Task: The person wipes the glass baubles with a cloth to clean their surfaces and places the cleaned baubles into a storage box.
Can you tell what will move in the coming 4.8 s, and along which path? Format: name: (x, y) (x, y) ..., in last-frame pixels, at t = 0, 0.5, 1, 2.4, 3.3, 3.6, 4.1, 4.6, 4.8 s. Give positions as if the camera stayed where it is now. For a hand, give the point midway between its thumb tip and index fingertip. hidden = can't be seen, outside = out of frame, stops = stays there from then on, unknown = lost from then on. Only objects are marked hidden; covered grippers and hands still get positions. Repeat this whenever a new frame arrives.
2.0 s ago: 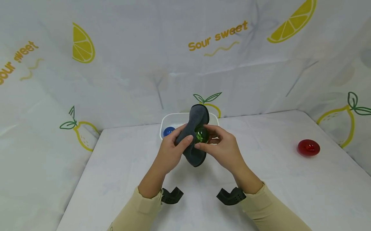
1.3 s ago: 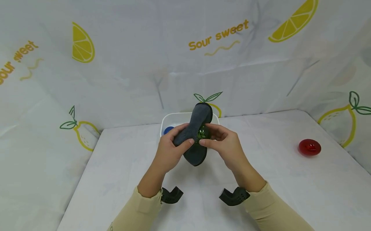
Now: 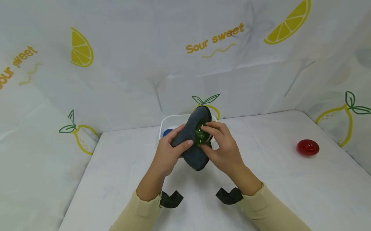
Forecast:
right hand: (206, 137) (209, 134) (208, 133) (210, 130) (207, 139) stops

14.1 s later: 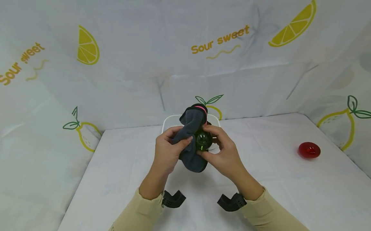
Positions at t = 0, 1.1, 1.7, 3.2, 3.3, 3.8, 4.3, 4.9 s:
left hand: (194, 134) (198, 135) (193, 133) (203, 137) (204, 138) (200, 135) stops
right hand: (205, 142) (208, 138) (206, 142) (210, 143) (210, 142) (209, 140) (210, 140) (214, 137)

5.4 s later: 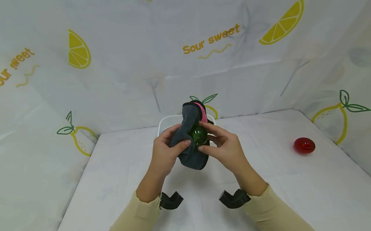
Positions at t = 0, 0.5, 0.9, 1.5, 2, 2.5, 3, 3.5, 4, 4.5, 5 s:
gray and pink cloth: (187, 133) (187, 132) (187, 132) (185, 137) (184, 138) (185, 137) (181, 135) (182, 134) (184, 138) (179, 138) (181, 137)
green glass bauble: (199, 135) (200, 135) (198, 135) (196, 139) (195, 140) (196, 142) (192, 143) (191, 144) (193, 144) (190, 144) (195, 140)
left hand: (192, 133) (191, 135) (191, 137) (191, 134) (190, 136) (189, 138) (184, 133) (186, 132) (191, 135) (183, 132) (186, 134)
right hand: (206, 136) (206, 136) (205, 133) (201, 142) (198, 143) (203, 138) (198, 146) (195, 149) (196, 147) (197, 149) (202, 142)

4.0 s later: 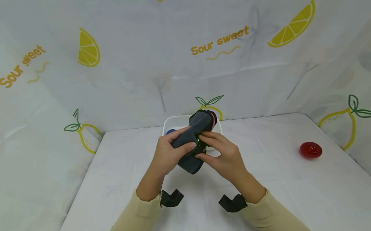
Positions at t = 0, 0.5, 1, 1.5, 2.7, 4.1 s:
green glass bauble: (199, 144) (197, 145) (201, 141) (203, 140) (202, 142) (207, 140)
left hand: (198, 136) (190, 132) (192, 135) (197, 137) (191, 132) (201, 137)
right hand: (203, 148) (203, 150) (209, 143) (210, 142) (209, 142) (213, 141)

